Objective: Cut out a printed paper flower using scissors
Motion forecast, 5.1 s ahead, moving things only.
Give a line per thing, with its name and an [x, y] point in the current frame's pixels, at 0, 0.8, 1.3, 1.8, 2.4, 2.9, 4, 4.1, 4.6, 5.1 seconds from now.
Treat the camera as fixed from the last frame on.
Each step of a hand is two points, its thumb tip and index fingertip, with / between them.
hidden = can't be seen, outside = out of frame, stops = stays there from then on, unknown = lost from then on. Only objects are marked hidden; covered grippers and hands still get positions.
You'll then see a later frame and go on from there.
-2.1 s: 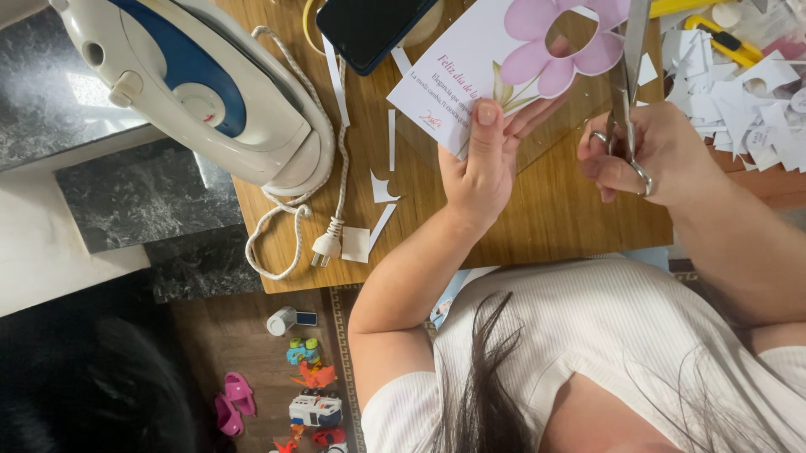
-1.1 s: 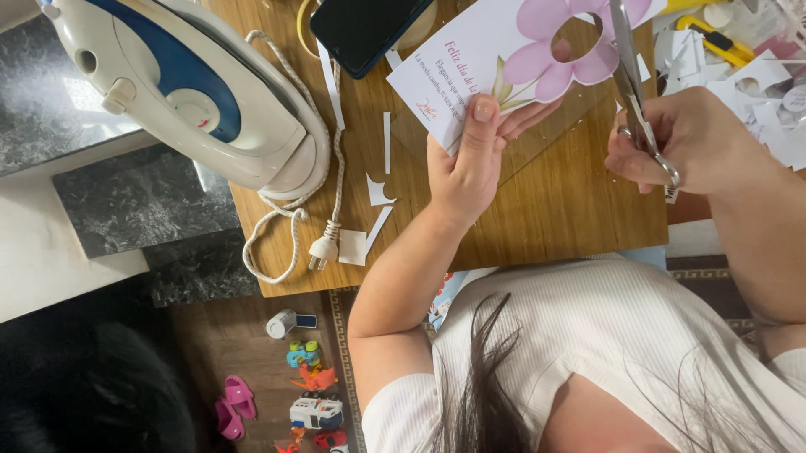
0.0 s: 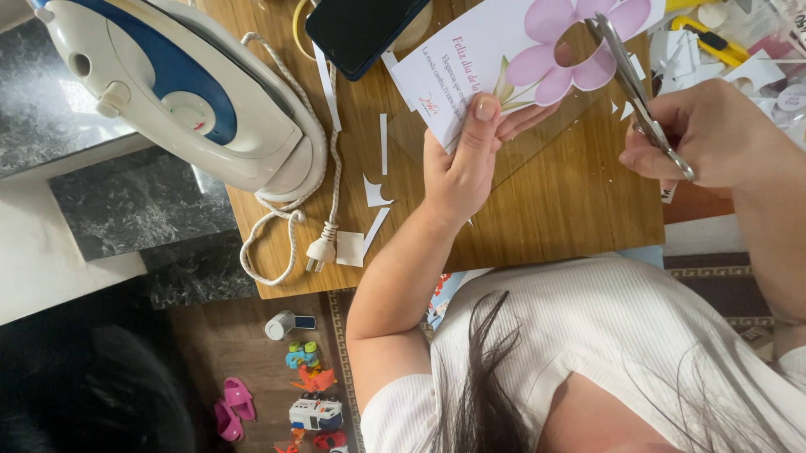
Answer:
white card with pink flower: [518, 58] [522, 59] [525, 59] [515, 50] [504, 49] [518, 49] [542, 140] [541, 139] [536, 142] [533, 144]
metal scissors: [635, 91] [637, 93] [638, 93] [781, 74] [741, 40] [746, 26] [599, 108] [597, 106] [594, 125] [599, 123]
left hand: [486, 104]/[504, 115] [491, 102]/[518, 108] [491, 103]/[518, 82] [478, 89]/[512, 77] [501, 109]/[533, 81] [497, 98]/[487, 48] [551, 94]/[548, 96] [552, 97]/[548, 100] [549, 102]/[546, 103] [548, 103]/[544, 108]
right hand: [623, 158]/[643, 161] [641, 156]/[665, 164] [642, 153]/[669, 164] [695, 97]/[683, 82] [609, 43]/[620, 50] [691, 36]/[696, 40] [569, 179]/[529, 107] [566, 176]/[532, 113] [564, 172]/[535, 117] [578, 165]/[602, 159]

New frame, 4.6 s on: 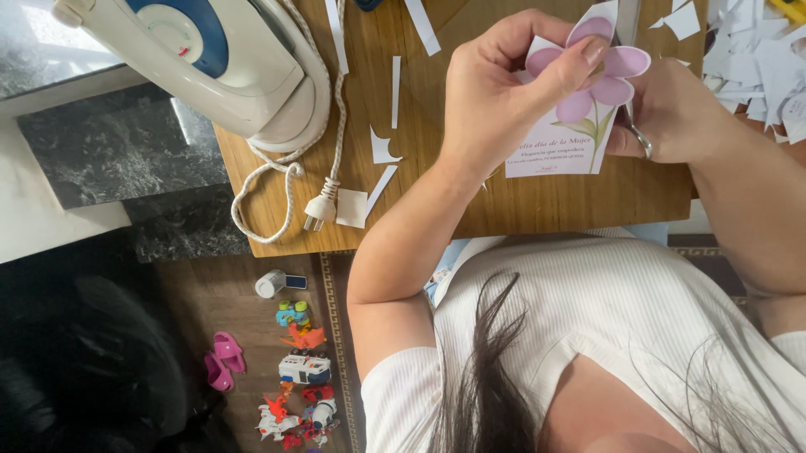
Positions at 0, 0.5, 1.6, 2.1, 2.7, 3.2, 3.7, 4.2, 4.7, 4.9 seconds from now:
white card with pink flower: [573, 101] [571, 103] [554, 120] [537, 131] [525, 136] [512, 145] [513, 149] outside [485, 14] [494, 25]
metal scissors: [627, 88] [628, 88] [643, 86] [643, 87] [647, 89] [651, 93] [667, 97] [693, 34] [630, 56] [633, 62]
left hand: [598, 51]/[591, 54] [597, 51]/[588, 60] [588, 65]/[572, 84] [575, 75]/[560, 93] [567, 83]/[547, 101] [570, 85]/[526, 118] [576, 94]/[530, 119] [607, 149]/[638, 25] [522, 30]/outside [532, 37]/[568, 1]
right hand: [587, 140]/[560, 76] [598, 134]/[626, 129] [632, 132]/[660, 134] [637, 134]/[669, 138] [660, 137]/[690, 144] [666, 139]/[709, 141] [685, 139]/[751, 130] [604, 121]/[621, 142] [567, 147]/[580, 147] [569, 143]/[583, 144]

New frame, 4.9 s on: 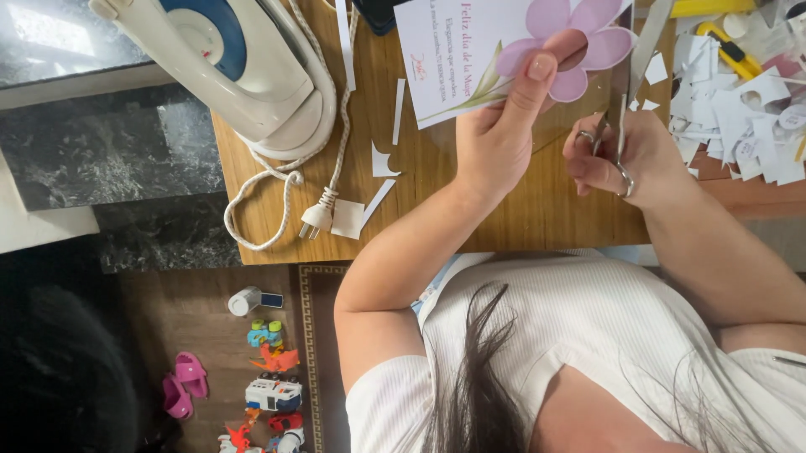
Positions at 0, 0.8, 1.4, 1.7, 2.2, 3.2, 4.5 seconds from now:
white card with pink flower: [510, 53] [516, 57] [520, 54] [522, 53] [528, 51] [544, 49] [551, 32]
metal scissors: [623, 96] [631, 96] [641, 96] [647, 95] [654, 96] [669, 99] [804, 29]
left hand: [545, 64]/[575, 38] [550, 70]/[580, 46] [554, 71]/[585, 45] [555, 70]/[588, 43] [560, 69]/[594, 42] [572, 73]/[602, 48] [570, 64]/[598, 54]
right hand: [566, 164]/[577, 166] [570, 157]/[588, 167] [598, 160]/[606, 167] [604, 159]/[615, 169] [626, 156]/[636, 166] [653, 151]/[667, 155] [701, 37]/[710, 59]

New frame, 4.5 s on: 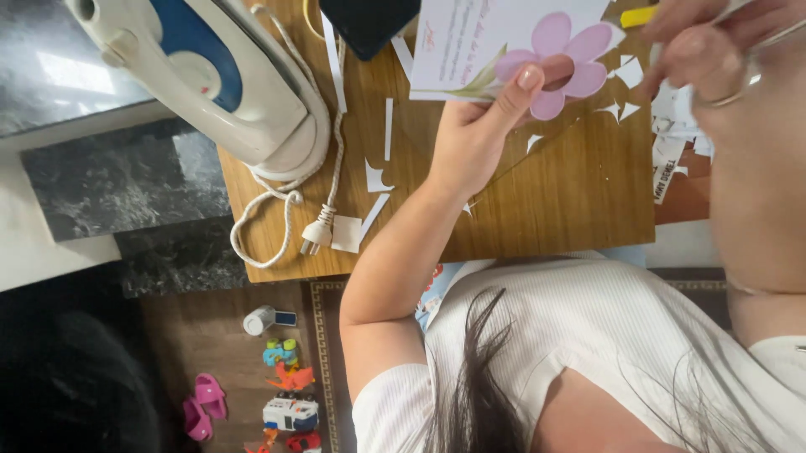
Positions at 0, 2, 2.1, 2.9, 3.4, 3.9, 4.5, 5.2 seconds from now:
white card with pink flower: [514, 48] [551, 137] [549, 130] [533, 136] [532, 139] [529, 145] [523, 155] [520, 161]
metal scissors: [762, 25] [624, 52] [609, 74] [612, 124] [609, 127] [616, 124] [621, 131] [626, 130]
left hand: [533, 76]/[562, 64] [561, 108]/[562, 101] [557, 105]/[559, 97] [547, 103]/[551, 101] [545, 103]/[549, 111] [545, 111]/[549, 118] [541, 113]/[546, 124] [535, 127]/[535, 141]
right hand: [665, 40]/[678, 59] [597, 82]/[604, 87] [576, 140]/[575, 123] [592, 168]/[604, 158] [589, 163]/[606, 157] [604, 159]/[611, 161] [611, 169]/[628, 168] [628, 169]/[664, 170]

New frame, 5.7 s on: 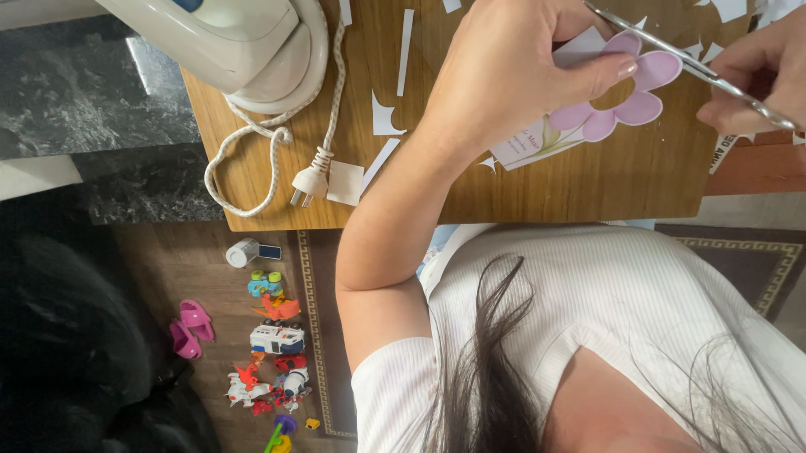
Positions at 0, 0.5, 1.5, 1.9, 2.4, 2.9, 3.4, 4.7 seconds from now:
white card with pink flower: [579, 107] [559, 59] outside outside outside outside outside outside
metal scissors: [695, 68] [746, 44] [649, 29] [660, 28] [665, 27] [674, 23] [688, 22] [714, 33]
right hand: [700, 117]/[732, 125] [702, 95]/[727, 102] [576, 117]/[596, 118] [579, 103]/[602, 117] [581, 105]/[605, 125] [608, 105]/[626, 121] [636, 102]/[654, 114] [700, 99]/[727, 109]

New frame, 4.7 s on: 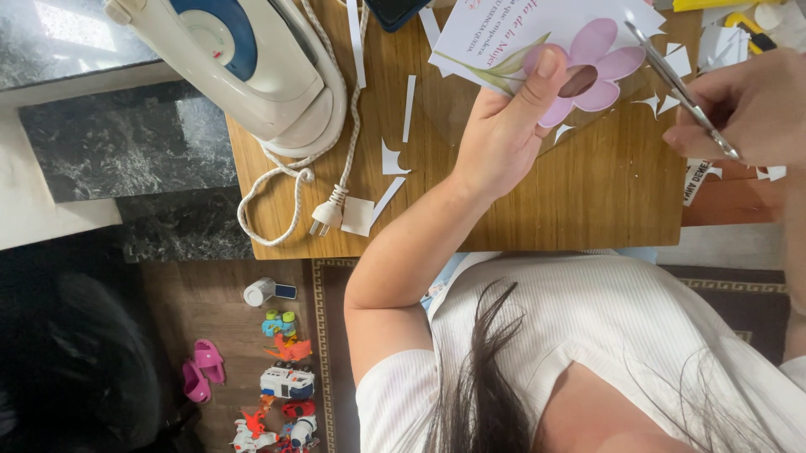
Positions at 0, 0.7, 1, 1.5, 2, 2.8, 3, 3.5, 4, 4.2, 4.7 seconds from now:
metal scissors: [674, 86] [773, 105] [745, 45] [678, 48] [643, 68] [645, 74] [652, 74] [660, 75] [667, 75] [679, 73] [765, 59]
left hand: [550, 59]/[567, 71] [551, 54]/[588, 29] [551, 50]/[571, 33] [544, 59]/[585, 49] [550, 67]/[592, 43] [553, 73]/[591, 45] [550, 72]/[584, 44] [550, 71]/[568, 63] [553, 64]/[577, 56] [552, 62]/[578, 65] [558, 56]/[568, 88]
right hand: [671, 138]/[695, 146] [697, 147]/[715, 135] [668, 107]/[652, 115] [606, 113]/[593, 95] [576, 131]/[597, 137] [582, 124]/[614, 138] [592, 128]/[634, 141] [619, 119]/[639, 131] [645, 123]/[662, 126] [656, 114]/[669, 120] [673, 57]/[658, 65]

